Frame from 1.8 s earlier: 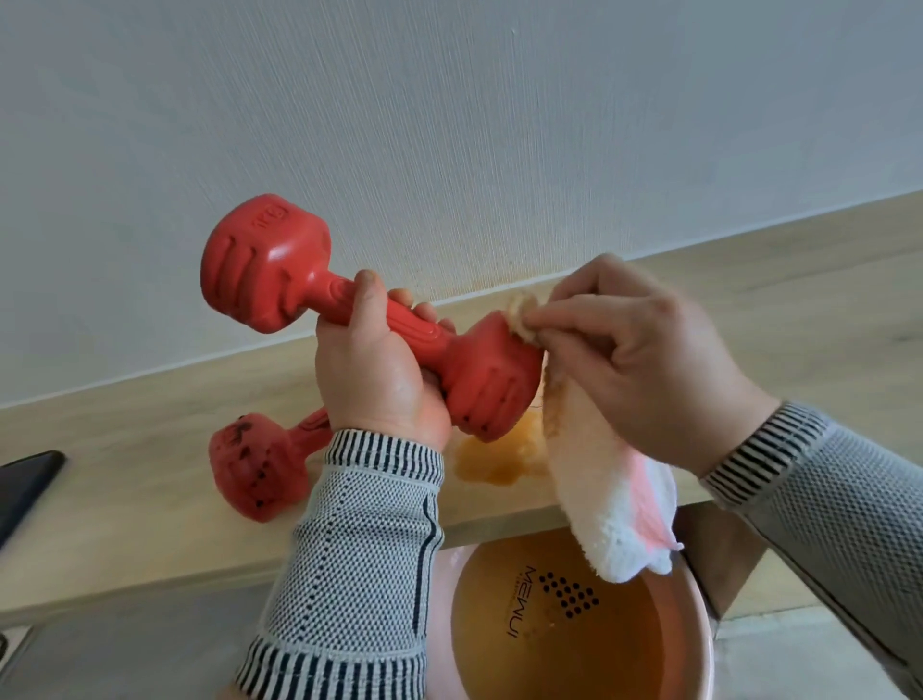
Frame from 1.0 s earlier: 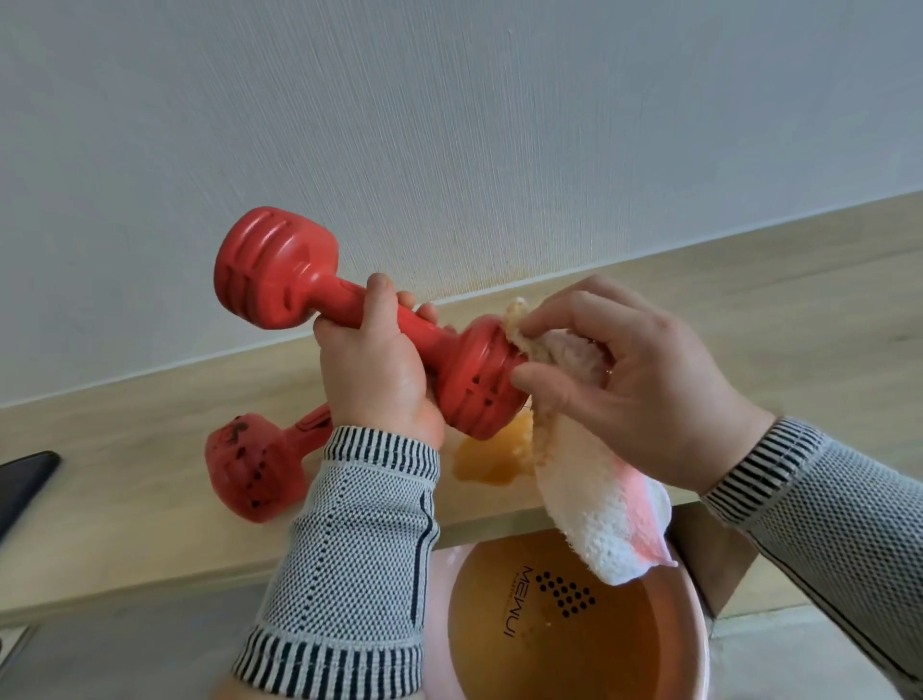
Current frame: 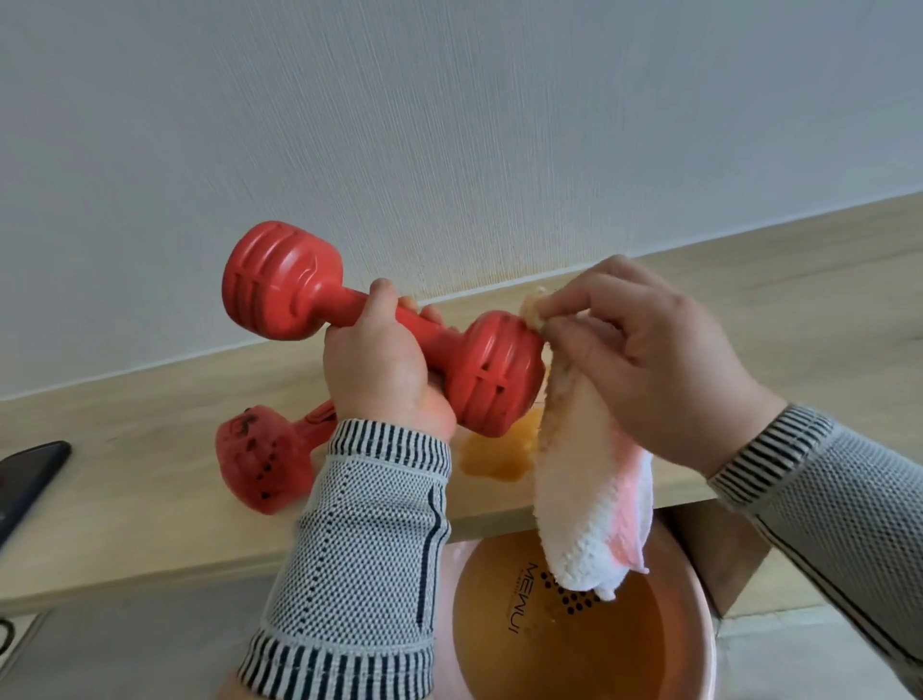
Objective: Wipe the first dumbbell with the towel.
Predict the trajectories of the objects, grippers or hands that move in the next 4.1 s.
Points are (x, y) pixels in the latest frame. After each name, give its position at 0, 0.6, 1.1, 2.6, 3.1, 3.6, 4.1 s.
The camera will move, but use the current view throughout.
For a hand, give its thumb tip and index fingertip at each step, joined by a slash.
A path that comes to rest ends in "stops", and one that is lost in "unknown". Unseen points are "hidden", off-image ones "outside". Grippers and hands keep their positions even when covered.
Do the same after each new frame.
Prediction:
white and pink towel: (590, 462) (589, 473) (584, 464) (582, 451) (583, 473) (580, 481) (575, 476)
left hand: (393, 280)/(397, 289) (394, 274)/(392, 279) (394, 271)/(396, 276) (403, 265)/(388, 273) (402, 267)/(390, 269) (395, 280)/(383, 280) (384, 279)/(377, 282)
right hand: (549, 318)/(533, 315) (534, 337)/(509, 340) (531, 331)/(512, 334) (560, 326)/(538, 313) (549, 349)/(516, 347) (536, 355)/(506, 359) (531, 360)/(500, 363)

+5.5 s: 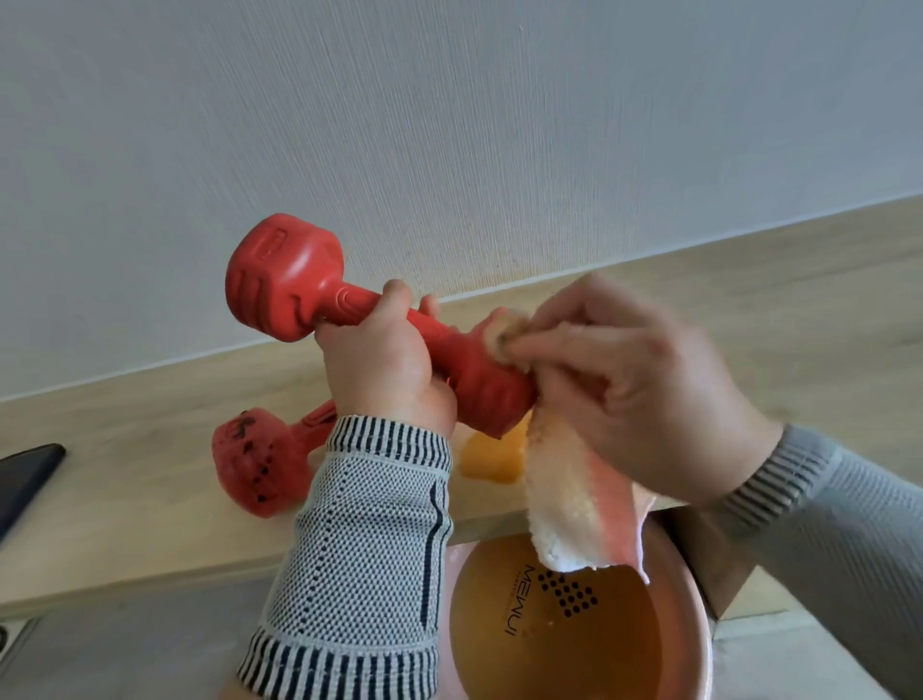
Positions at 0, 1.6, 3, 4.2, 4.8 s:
red dumbbell: (385, 320) (372, 315) (375, 309) (418, 295) (501, 266)
white and pink towel: (578, 473) (678, 378) (701, 314) (720, 305) (671, 456)
left hand: (406, 281)/(381, 281) (385, 292)/(381, 276) (367, 230)/(394, 247) (462, 245)/(443, 254) (572, 239)/(540, 265)
right hand: (543, 352)/(504, 343) (710, 224)/(673, 239) (751, 182)/(710, 170) (779, 199)/(701, 182) (585, 304)/(560, 318)

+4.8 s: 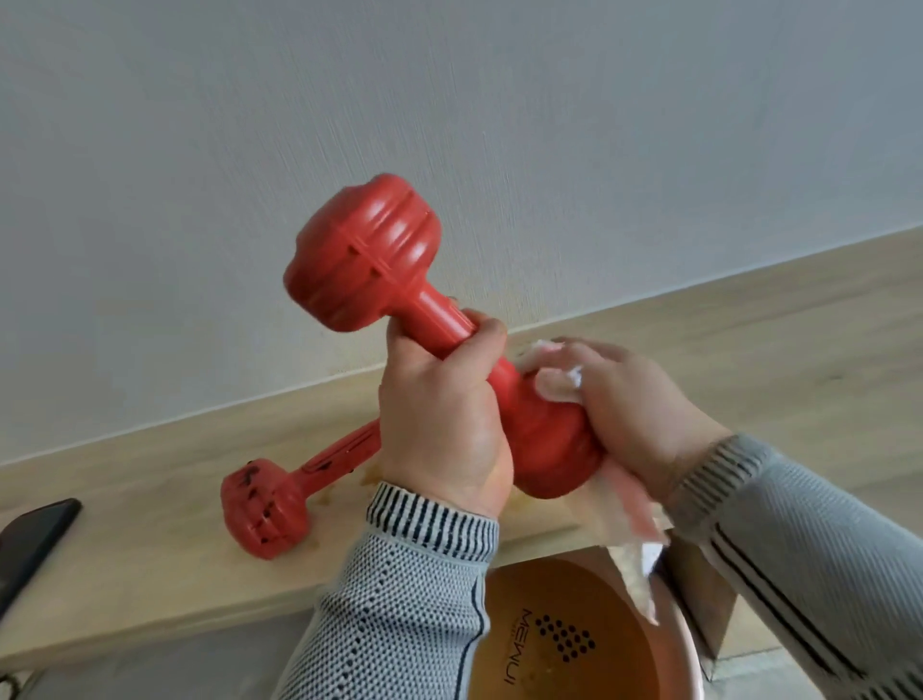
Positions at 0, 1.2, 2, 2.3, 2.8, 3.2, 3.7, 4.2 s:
red dumbbell: (456, 338) (398, 352) (522, 410) (591, 324) (623, 302) (612, 312) (591, 311) (612, 341)
white and pink towel: (609, 488) (581, 520) (596, 551) (584, 489) (597, 465) (586, 478) (578, 405) (629, 381)
left hand: (506, 318)/(488, 335) (403, 265)/(406, 310) (593, 331)/(578, 370) (472, 291)/(457, 314) (580, 376)/(542, 377) (611, 429)/(534, 379) (591, 400)/(524, 368) (531, 380)/(568, 421)
right hand: (533, 361)/(513, 373) (554, 337)/(511, 364) (495, 542)/(484, 507) (502, 395)/(499, 391) (521, 332)/(543, 345) (525, 347)/(552, 370) (529, 320)/(529, 335) (602, 270)/(602, 267)

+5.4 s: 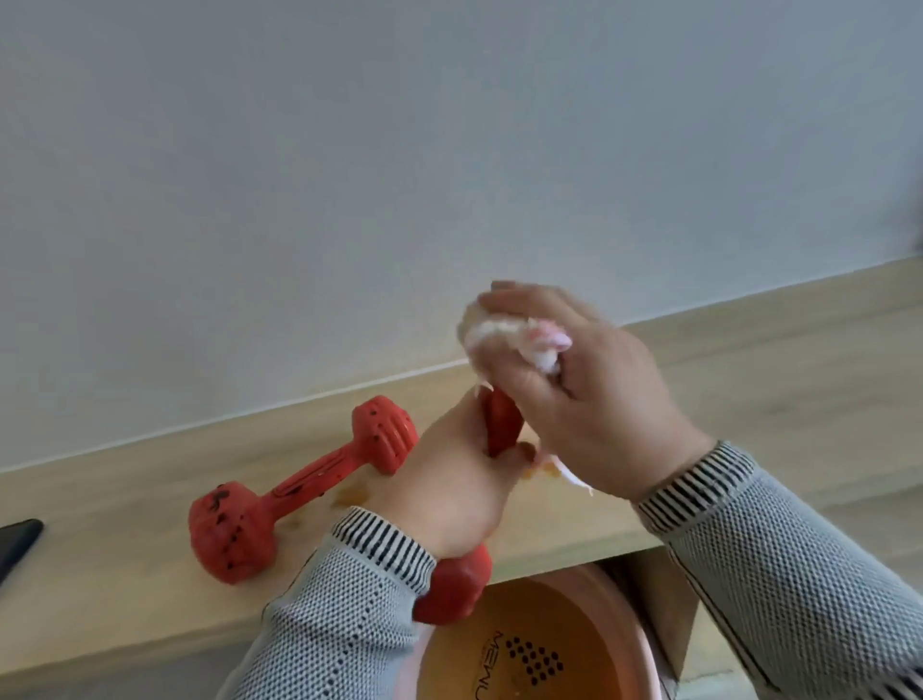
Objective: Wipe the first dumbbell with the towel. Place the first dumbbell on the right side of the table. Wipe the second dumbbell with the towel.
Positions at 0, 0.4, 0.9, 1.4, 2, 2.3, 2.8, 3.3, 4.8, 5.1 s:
red dumbbell: (490, 447) (580, 422) (689, 340) (696, 343) (701, 339) stops
red dumbbell with dark stains: (313, 481) (313, 481) (313, 481) (313, 481) (313, 481) (313, 481) (313, 481) hidden (354, 465) (377, 461)
white and pink towel: (516, 343) (662, 442) (842, 353) (807, 353) (600, 332) (356, 338) (221, 476) (345, 493) (294, 475) (316, 472)
left hand: (534, 431)/(526, 412) (621, 420)/(617, 402) (704, 327)/(695, 328) (700, 330)/(707, 342) (573, 293)/(575, 296) (273, 235)/(346, 234) (193, 331)/(244, 372) (302, 409)/(309, 408) (273, 559)/(222, 486) (301, 554)/(252, 480)
right hand: (480, 337)/(462, 339) (630, 290)/(627, 327) (856, 260)/(819, 303) (818, 260)/(790, 295) (621, 304)/(581, 256) (487, 287)/(486, 309) (211, 380)/(154, 385) (311, 405)/(305, 412) (321, 503)/(284, 478) (345, 497)/(301, 457)

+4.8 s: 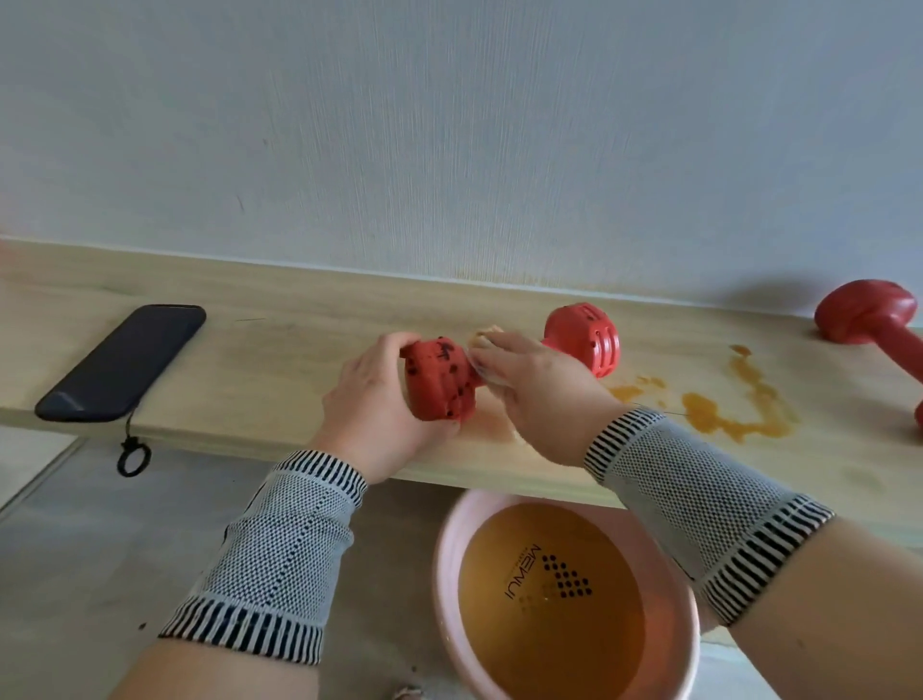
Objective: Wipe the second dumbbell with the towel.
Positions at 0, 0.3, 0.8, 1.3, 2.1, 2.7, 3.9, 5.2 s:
red dumbbell with dark stains: (512, 361) (533, 364) (537, 366) (530, 365) (521, 368) (510, 350) (499, 356) (494, 357)
white and pink towel: (487, 351) (513, 356) (531, 356) (561, 341) (560, 349) (557, 339) (557, 384) (550, 347)
left hand: (466, 421)/(419, 337) (497, 426)/(450, 342) (523, 434)/(462, 352) (512, 417)/(461, 343) (485, 387)/(458, 371) (501, 417)/(439, 336) (480, 388)/(446, 354) (496, 396)/(443, 350)
right hand: (511, 386)/(473, 350) (539, 389)/(498, 336) (555, 395)/(516, 341) (572, 376)/(546, 321) (579, 375)/(531, 327) (581, 382)/(546, 321) (546, 328)/(545, 341) (547, 355)/(539, 344)

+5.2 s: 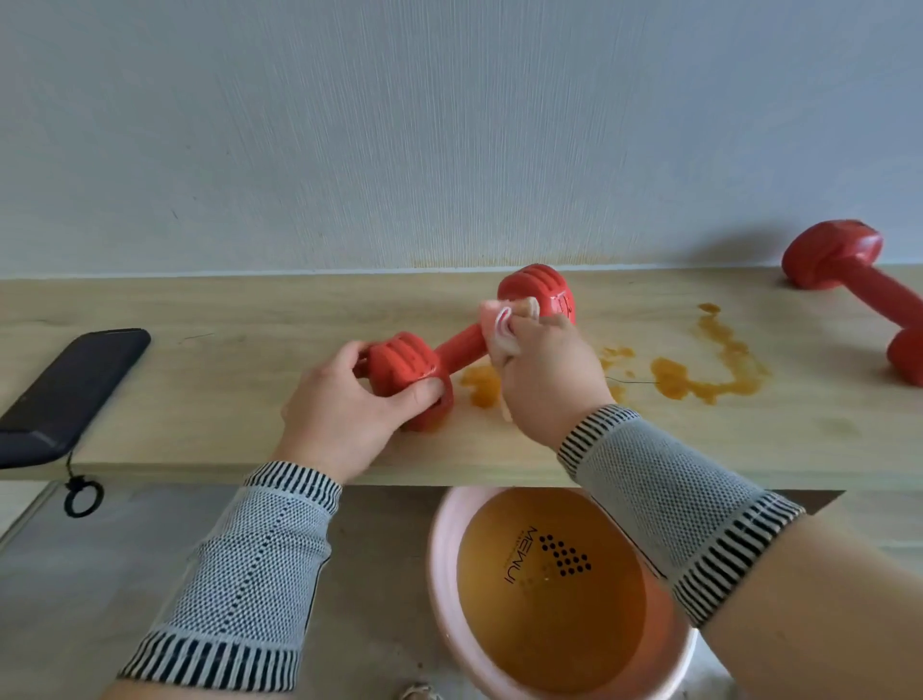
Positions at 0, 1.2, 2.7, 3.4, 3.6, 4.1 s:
red dumbbell with dark stains: (472, 343) (485, 368) (486, 357) (535, 285) (551, 293) (550, 287)
white and pink towel: (506, 329) (610, 395) (780, 333) (606, 350) (610, 367) (599, 386)
left hand: (446, 389)/(395, 345) (413, 429)/(384, 348) (491, 338)/(498, 346) (577, 275)/(564, 273) (594, 285)/(580, 283) (588, 286)/(590, 284)
right hand: (503, 338)/(496, 328) (612, 390)/(582, 387) (799, 279)/(750, 291) (614, 373)/(572, 363) (628, 362)/(599, 372) (605, 387)/(577, 402)

